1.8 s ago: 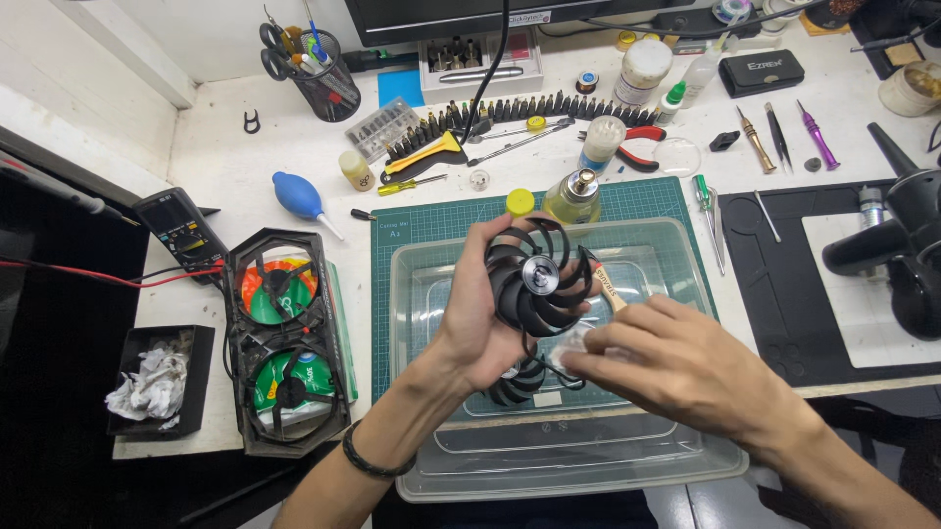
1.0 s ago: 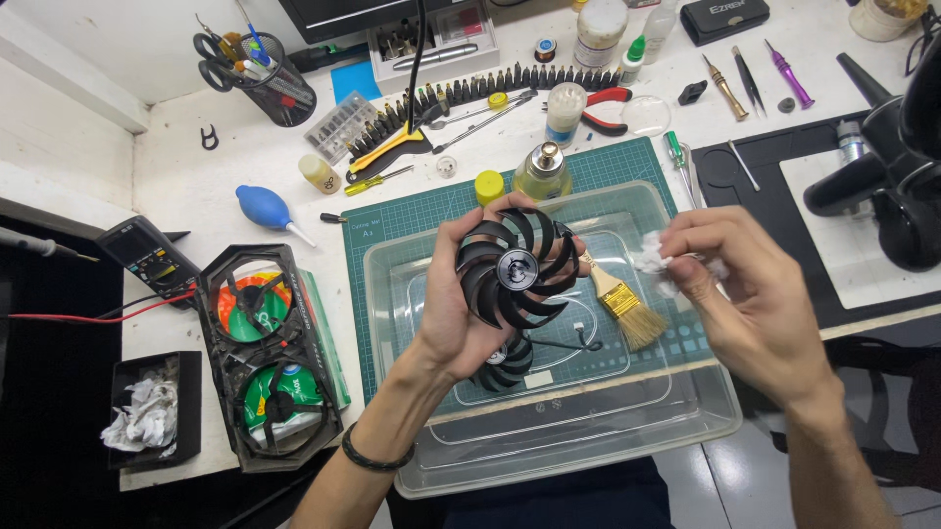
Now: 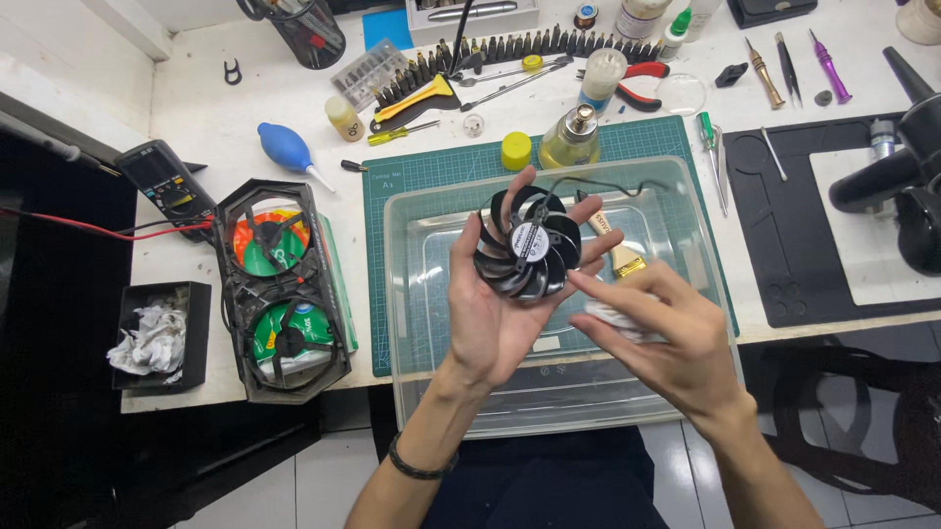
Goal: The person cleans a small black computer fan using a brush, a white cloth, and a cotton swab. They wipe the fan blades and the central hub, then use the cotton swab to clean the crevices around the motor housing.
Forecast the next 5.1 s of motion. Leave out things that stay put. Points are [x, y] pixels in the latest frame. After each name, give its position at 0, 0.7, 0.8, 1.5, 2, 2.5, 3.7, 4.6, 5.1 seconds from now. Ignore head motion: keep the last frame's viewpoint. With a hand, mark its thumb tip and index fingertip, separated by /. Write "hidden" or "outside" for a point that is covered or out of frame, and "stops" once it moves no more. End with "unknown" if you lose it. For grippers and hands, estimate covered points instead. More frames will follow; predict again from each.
small black computer fan: [528, 244] [536, 269] [539, 270] [551, 266] [547, 258] [544, 267] [548, 256] [544, 270] [543, 258]
crumpled white cloth: [617, 317] [592, 279] [593, 286] [595, 309] [587, 306] [599, 286] [621, 293] [598, 276] [649, 298]
left hand: [478, 216]/[536, 172] [493, 227]/[554, 205] [499, 222]/[563, 213] [525, 214]/[589, 215] [519, 210]/[587, 207] [510, 219]/[583, 211] [523, 197]/[594, 205] [530, 212]/[595, 239] [529, 200]/[584, 222]
right hand: [576, 324]/[579, 276] [598, 308]/[579, 280] [594, 302]/[568, 286] [588, 321]/[559, 314] [583, 323]/[554, 306] [608, 291]/[568, 287] [624, 319]/[598, 302] [616, 294]/[567, 285] [648, 293]/[628, 274]

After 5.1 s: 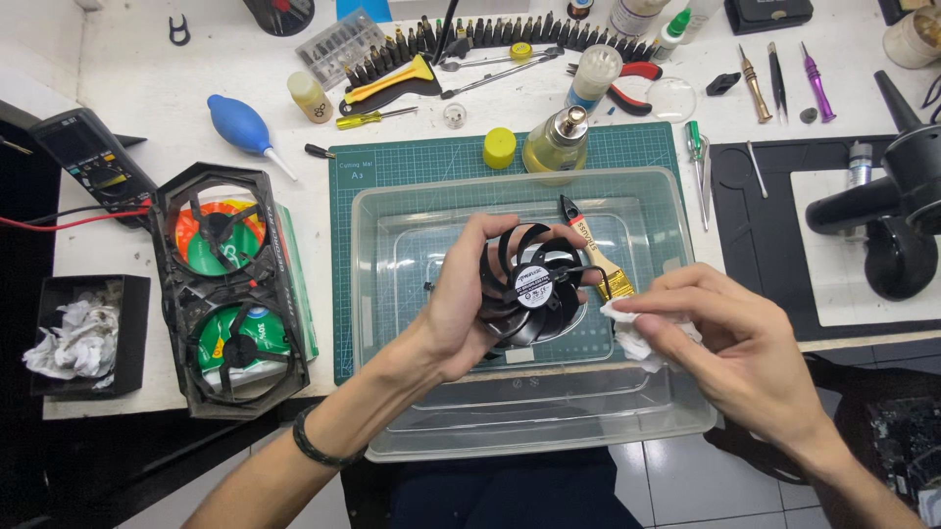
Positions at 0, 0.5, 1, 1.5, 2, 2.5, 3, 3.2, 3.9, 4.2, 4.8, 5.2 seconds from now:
small black computer fan: [531, 285] [547, 279] [544, 275] [541, 293] [544, 303] [550, 308] [545, 295] [541, 291] [541, 278] [553, 291] [555, 303] [545, 298]
crumpled white cloth: [641, 332] [619, 306] [618, 305] [581, 296] [601, 339] [614, 340] [636, 302] [627, 312] [631, 309] [629, 325] [633, 312] [613, 312]
left hand: [519, 219]/[578, 248] [536, 210]/[598, 238] [533, 211]/[594, 236] [532, 231]/[600, 271] [536, 246]/[590, 266] [541, 251]/[597, 277] [525, 220]/[581, 263] [513, 203]/[570, 272] [557, 265]/[542, 243] [561, 277]/[555, 258] [567, 291]/[555, 265] [558, 287]/[545, 267]
right hand: [640, 327]/[620, 305] [588, 314]/[591, 297] [587, 310]/[597, 290] [583, 313]/[579, 297] [576, 351]/[576, 329] [591, 361]/[593, 333] [613, 293]/[600, 258] [603, 295]/[595, 276] [602, 301]/[601, 281] [597, 330]/[591, 308] [596, 328]/[600, 293] [591, 322]/[598, 303]

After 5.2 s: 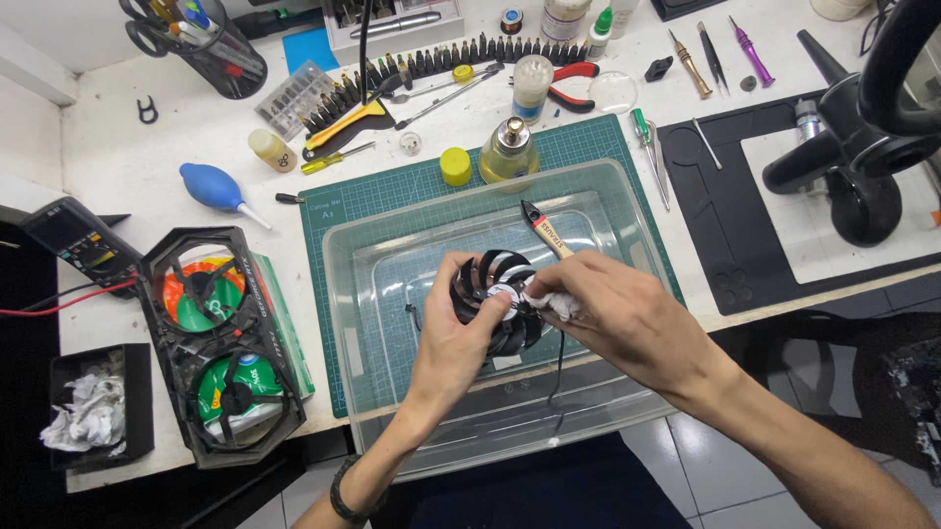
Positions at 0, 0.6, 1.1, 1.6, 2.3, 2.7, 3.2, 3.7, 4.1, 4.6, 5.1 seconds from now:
small black computer fan: [500, 301] [501, 293] [510, 289] [509, 301] [506, 307] [504, 307] [511, 342] [507, 319] [513, 337] [525, 341] [517, 344]
crumpled white cloth: [557, 304] [616, 283] [588, 289] [579, 304] [609, 288] [576, 294] [552, 339] [616, 283] [518, 303] [551, 315] [591, 267]
left hand: [508, 289]/[497, 272] [518, 294]/[499, 241] [511, 290]/[498, 238] [517, 281]/[508, 252] [509, 279]/[511, 257] [502, 275]/[512, 257] [521, 278]/[548, 300] [491, 263]/[526, 266] [512, 271]/[514, 308] [518, 288]/[544, 296] [517, 277]/[542, 282]
right hand: [540, 316]/[542, 298] [591, 282]/[587, 269] [562, 305]/[559, 290] [557, 318]/[553, 300] [582, 324]/[587, 297] [555, 313]/[556, 291] [551, 359]/[544, 347] [595, 303]/[591, 282] [551, 320]/[524, 315] [577, 327]/[562, 322] [576, 281]/[570, 247]

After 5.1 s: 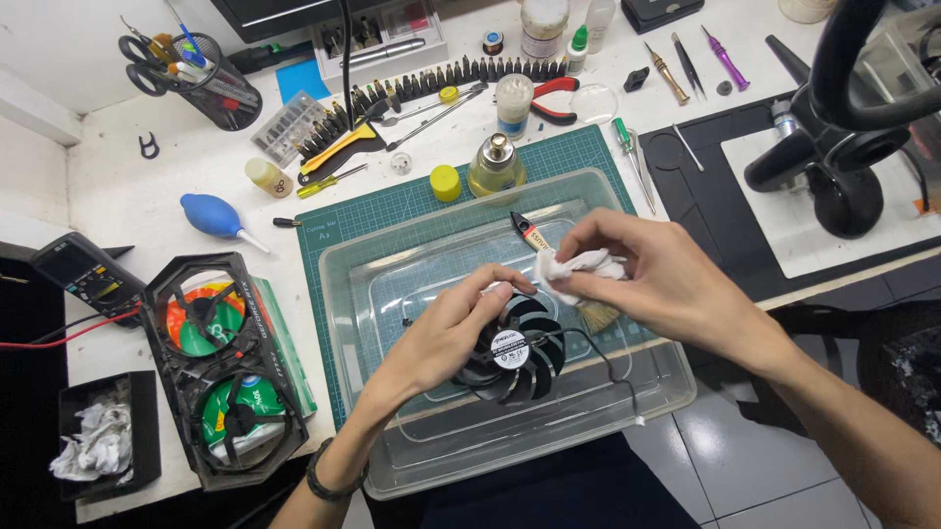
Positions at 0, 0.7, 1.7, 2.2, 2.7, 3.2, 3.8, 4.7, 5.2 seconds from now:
small black computer fan: [510, 348] [512, 299] [498, 298] [502, 302] [500, 305] [512, 324] [511, 329] [507, 327] [520, 355]
crumpled white cloth: [578, 270] [580, 289] [616, 284] [599, 270] [569, 296] [578, 320] [583, 324] [589, 287] [567, 331]
left hand: [506, 283]/[532, 287] [507, 295]/[505, 266] [496, 295]/[483, 257] [510, 295]/[495, 247] [508, 307]/[490, 255] [518, 325]/[509, 273] [518, 333]/[506, 282] [513, 325]/[513, 273] [523, 354]/[525, 301]
right hand: [564, 284]/[556, 252] [555, 303]/[555, 269] [590, 296]/[582, 237] [575, 286]/[565, 233] [559, 321]/[525, 291] [589, 325]/[539, 315] [562, 344]/[563, 325] [556, 305]/[549, 290] [592, 329]/[541, 324]

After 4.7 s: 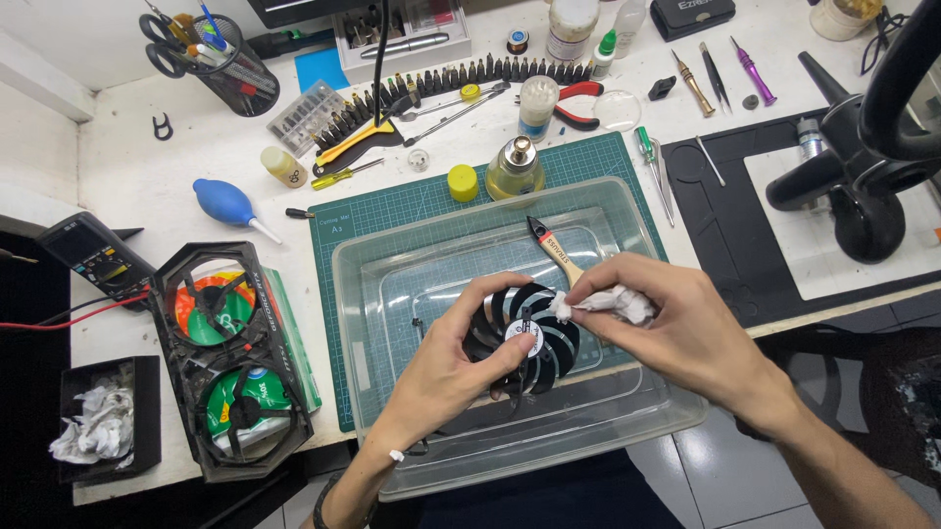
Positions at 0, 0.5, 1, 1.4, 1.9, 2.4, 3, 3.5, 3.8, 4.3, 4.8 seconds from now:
small black computer fan: [525, 339] [536, 369] [512, 348] [521, 354] [500, 337] [490, 328] [535, 385] [544, 400] [540, 404] [529, 373] [540, 384]
crumpled white cloth: [610, 304] [585, 348] [613, 336] [609, 315] [591, 329] [603, 308] [607, 379] [600, 392] [633, 387] [614, 354] [600, 379]
left hand: [532, 338]/[532, 284] [540, 368]/[542, 313] [519, 352]/[508, 293] [529, 357]/[538, 290] [507, 339]/[501, 256] [489, 327]/[477, 265] [541, 386]/[539, 327] [550, 403]/[545, 346] [549, 407]/[538, 342] [535, 374]/[530, 315] [544, 381]/[541, 325]
right hand: [575, 319]/[569, 304] [611, 346]/[560, 338] [604, 365]/[599, 329] [569, 304]/[553, 316] [555, 316]/[548, 328] [580, 307]/[566, 281] [568, 393]/[558, 379] [569, 410]/[576, 396] [600, 405]/[603, 397] [575, 357]/[571, 345] [584, 392]/[563, 366]

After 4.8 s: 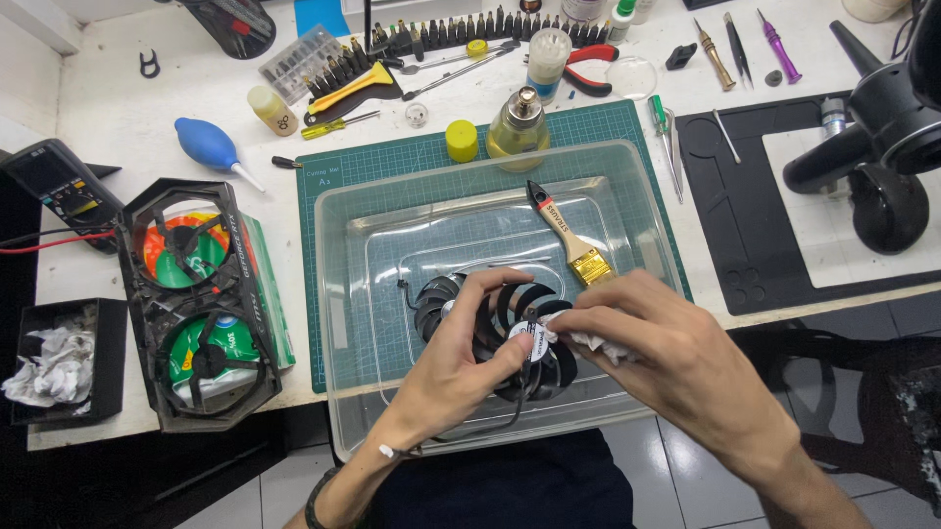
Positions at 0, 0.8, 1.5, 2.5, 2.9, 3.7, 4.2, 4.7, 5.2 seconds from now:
small black computer fan: [526, 341] [504, 320] [480, 306] [486, 294] [497, 316] [493, 304] [494, 305] [496, 291] [497, 305]
crumpled white cloth: [593, 339] [646, 299] [621, 315] [559, 259] [508, 284] [534, 276] [579, 251] [584, 269] [569, 291]
left hand: [531, 335]/[532, 279] [506, 318]/[497, 263] [482, 307]/[463, 254] [489, 296]/[476, 240] [504, 312]/[498, 265] [501, 302]/[493, 255] [498, 298]/[501, 251] [493, 291]/[484, 235] [494, 298]/[483, 253]
right hand: [574, 354]/[553, 323] [630, 296]/[610, 286] [601, 337]/[581, 294] [541, 280]/[544, 246] [532, 317]/[522, 301] [528, 307]/[535, 301] [568, 272]/[562, 252] [558, 283]/[568, 272] [544, 302]/[546, 286]

